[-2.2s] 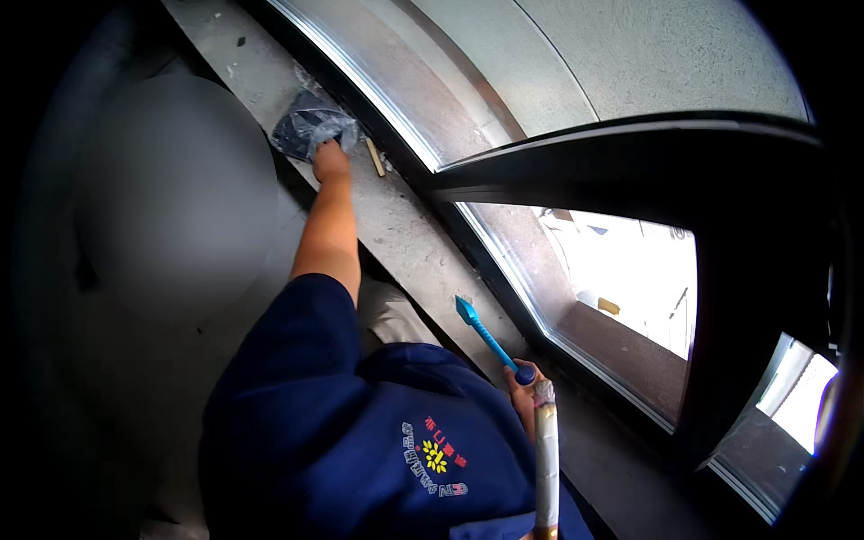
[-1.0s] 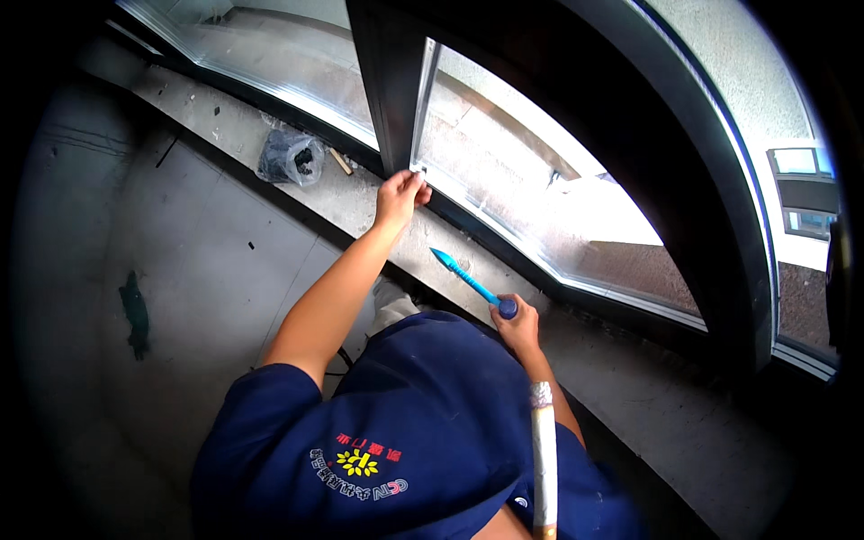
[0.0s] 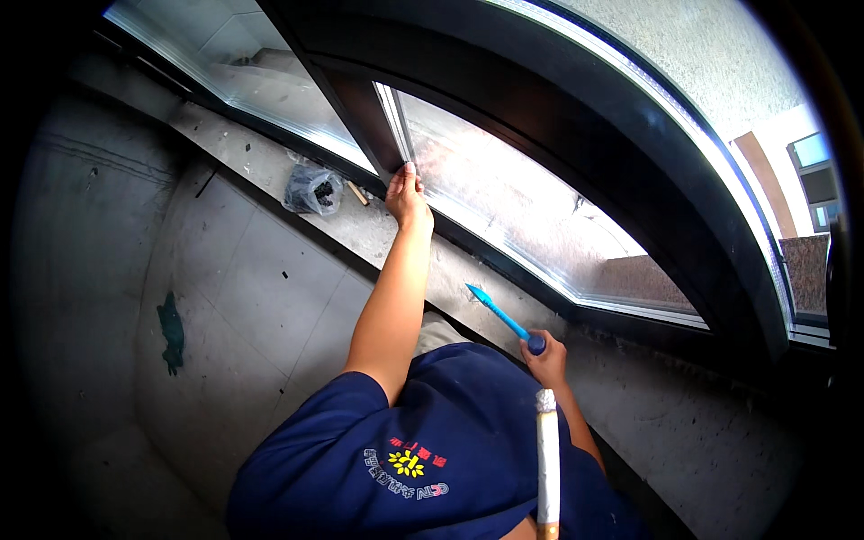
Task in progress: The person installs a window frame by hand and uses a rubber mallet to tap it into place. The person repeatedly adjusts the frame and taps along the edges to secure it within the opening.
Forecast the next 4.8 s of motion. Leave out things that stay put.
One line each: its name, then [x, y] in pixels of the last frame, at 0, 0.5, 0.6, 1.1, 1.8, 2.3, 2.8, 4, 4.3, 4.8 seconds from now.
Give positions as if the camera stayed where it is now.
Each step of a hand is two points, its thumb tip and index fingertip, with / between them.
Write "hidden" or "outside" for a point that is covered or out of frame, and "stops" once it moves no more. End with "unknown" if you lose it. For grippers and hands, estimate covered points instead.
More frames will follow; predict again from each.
blue mallet with spade-shaped handle end: [506, 319] [505, 321] [503, 316] [510, 317] [513, 308] [512, 321] [501, 316] [520, 328] [510, 310] [478, 290]
left hand: [409, 164]/[407, 167] [409, 165]/[416, 181] [411, 166]/[419, 182] [410, 167]/[420, 174] [411, 170]/[413, 181] [412, 171]/[408, 181] [413, 200]/[407, 211] [339, 207]/[340, 208] [338, 206]/[335, 201] [341, 201]/[338, 199]
right hand: [522, 342]/[532, 335] [525, 344]/[535, 335] [525, 340]/[534, 331] [531, 341]/[540, 330] [534, 331]/[544, 322] [532, 344]/[542, 334] [521, 338]/[532, 333] [518, 339]/[534, 346] [484, 310]/[500, 308] [400, 287]/[402, 272]

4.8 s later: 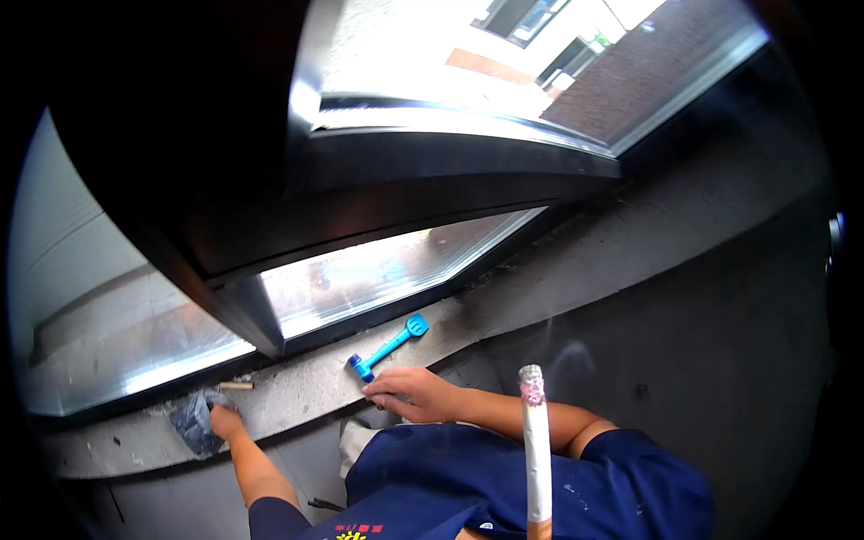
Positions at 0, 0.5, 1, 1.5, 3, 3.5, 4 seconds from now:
lit cigarette: [537, 452] [555, 457] [578, 429] hidden hidden hidden hidden
small black spacer: hidden hidden [235, 437] [378, 366] [479, 244] [484, 244] hidden
left hand: [226, 407]/[222, 409] [230, 418]/[223, 416] [245, 435]/[239, 432] [385, 375]/[374, 362] [480, 249]/[474, 249] [499, 258]/[484, 246] [492, 257]/[484, 246]
right hand: [383, 401]/[370, 392] [697, 495]/outside [637, 490]/[646, 475] [533, 469]/[531, 468] [578, 389]/[579, 390] [573, 354]/[573, 353] [574, 342]/[573, 340]

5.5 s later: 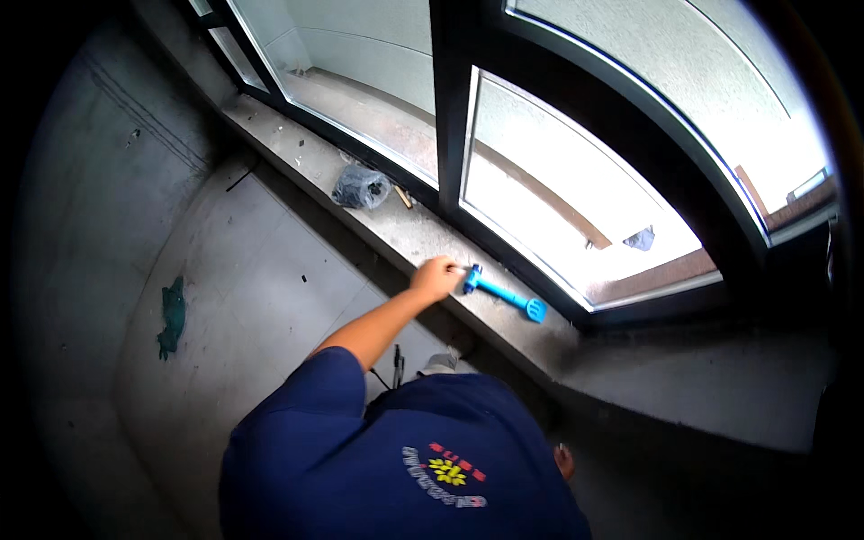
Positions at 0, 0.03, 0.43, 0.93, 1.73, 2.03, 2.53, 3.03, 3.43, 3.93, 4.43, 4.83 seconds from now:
blue mallet with spade-shaped handle end: [502, 293] [502, 293] [502, 293] [502, 293] [513, 308] [517, 319] [405, 371] [362, 320] [333, 283] [305, 245] [304, 207] [304, 176]
clear plastic bag of black spacers: [360, 188] [360, 188] [360, 188] [360, 188] [360, 188] [360, 188] [336, 171] [278, 132] [266, 121] [269, 131] [278, 136] [264, 124]
lit cigarette: [560, 441] [560, 441] [536, 440] [234, 402] [186, 88] stops
left hand: [455, 276]/[451, 272] [445, 278]/[441, 274] [337, 339]/[331, 333] [286, 341]/[283, 336] [272, 289]/[273, 286] [338, 236]/[352, 220] [335, 180]/[334, 180] [289, 133]/[290, 136] [276, 120]/[278, 121] [274, 133]/[278, 135] [285, 133]/[286, 138] [268, 127]/[268, 130]
right hand: [561, 445]/[564, 440] [558, 440]/[560, 435] [536, 490]/[541, 436] [230, 480]/[189, 412] [478, 293]/[500, 294] [485, 308]/[502, 309] [384, 348]/[405, 355] [340, 294]/[357, 299] [328, 257]/[347, 262] [293, 236]/[309, 243] [289, 243]/[300, 247] [296, 166]/[308, 169]

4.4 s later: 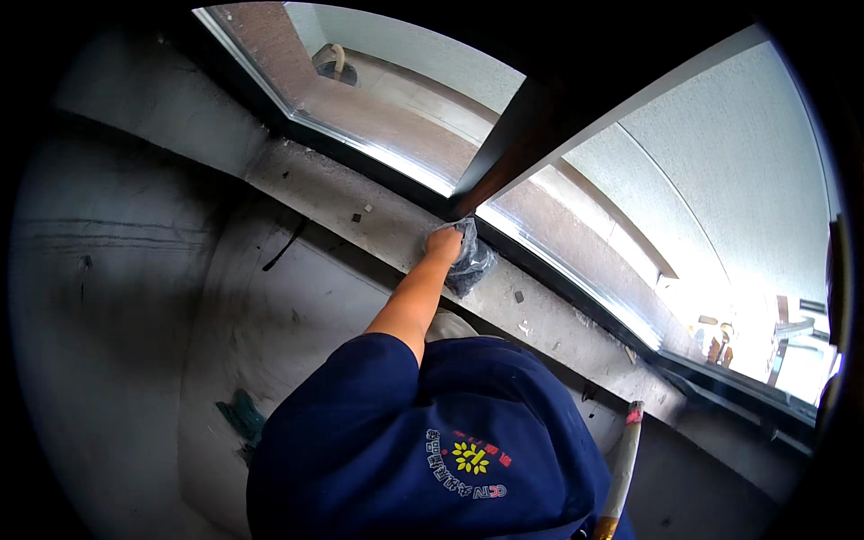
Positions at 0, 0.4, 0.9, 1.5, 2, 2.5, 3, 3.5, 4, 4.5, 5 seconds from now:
blue mallet with spade-shaped handle end: [572, 392] [586, 373] [520, 313] [374, 225] [358, 176] [361, 154] stops
small black spacer: hidden [437, 237] [379, 224] [319, 195] [312, 188] [344, 160] [363, 159] [369, 160] [374, 161] stops
left hand: [459, 237]/[455, 240] [439, 237]/[433, 237] [376, 227]/[376, 225] [317, 194]/[319, 194] [309, 187]/[311, 187] [343, 159]/[346, 161] [363, 160]/[364, 160] [368, 160]/[365, 157] [376, 162]/[368, 157] [381, 163]/[375, 168] [376, 161]/[358, 178]
right hand: [556, 425]/[561, 422] [589, 373]/[590, 364] [554, 339]/[556, 332] [367, 271]/[374, 252] [360, 199]/[363, 183] [371, 168]/[377, 159] stops

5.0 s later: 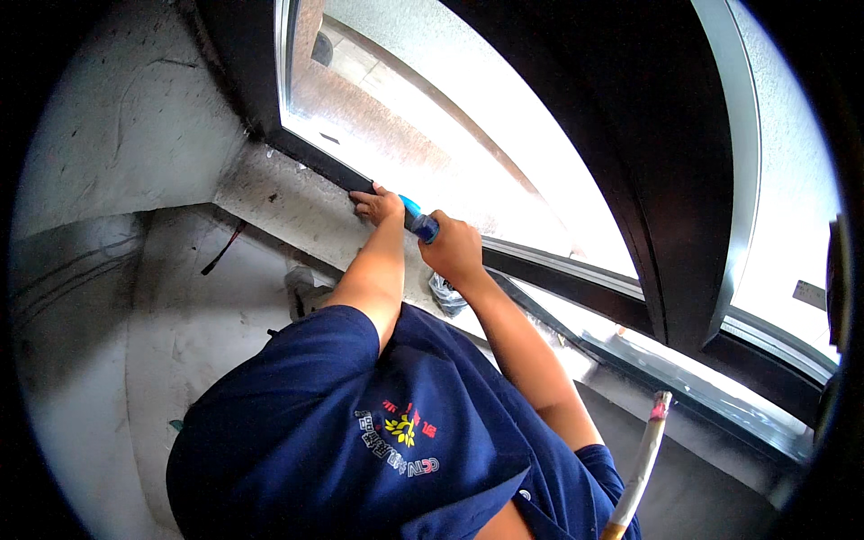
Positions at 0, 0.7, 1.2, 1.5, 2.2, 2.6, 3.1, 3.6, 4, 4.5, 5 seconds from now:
blue mallet with spade-shaped handle end: [417, 217] [416, 213] [419, 213] [418, 214] [415, 215] [422, 279] [460, 349] [486, 383] [496, 389] [498, 378] [494, 365]
left hand: [377, 183]/[349, 196] [377, 181]/[348, 190] [375, 184]/[345, 193] [376, 183]/[348, 193] [353, 180]/[349, 188] [352, 186]/[346, 193] [419, 254]/[416, 253] [457, 282]/[455, 279] [448, 268]/[445, 267] [446, 264]/[445, 262] [450, 267]/[450, 260]
right hand: [426, 237]/[431, 225] [426, 232]/[430, 219] [428, 232]/[431, 219] [428, 235]/[431, 219] [423, 236]/[426, 222] [433, 303]/[443, 289] [465, 366]/[470, 366] [489, 397]/[493, 396] [499, 401]/[503, 401] [499, 390]/[502, 393] [496, 378]/[501, 379]

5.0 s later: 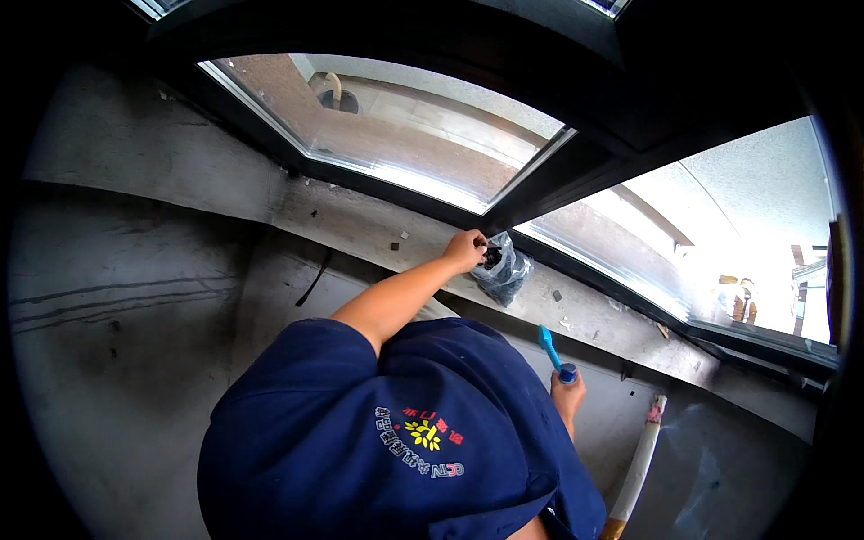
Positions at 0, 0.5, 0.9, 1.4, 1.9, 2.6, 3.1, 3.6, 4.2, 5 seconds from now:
blue mallet with spade-shaped handle end: [555, 355] [501, 319] [456, 272] [443, 236] [452, 192] [411, 151] [401, 124] [399, 118] [396, 133] [407, 119]
small black spacer: [482, 244] [409, 177] [352, 112] [355, 58] hidden hidden hidden hidden hidden hidden
left hand: [484, 249]/[484, 242] [405, 183]/[407, 174] [348, 120]/[353, 114] [348, 59]/[359, 61] [281, 24]/[346, 60] [267, 17]/[344, 41] [245, 10]/[336, 42] [260, 19]/[337, 36] [258, 18]/[334, 41] [263, 23]/[334, 23]
right hand: [558, 370]/[566, 372] [526, 358]/[532, 346] [491, 337]/[493, 319] [457, 312]/[464, 288] [456, 269]/[461, 242] [406, 212]/[387, 195] [412, 180]/[396, 168] [412, 173]/[393, 155] [399, 191]/[376, 180] [414, 172]/[394, 163]

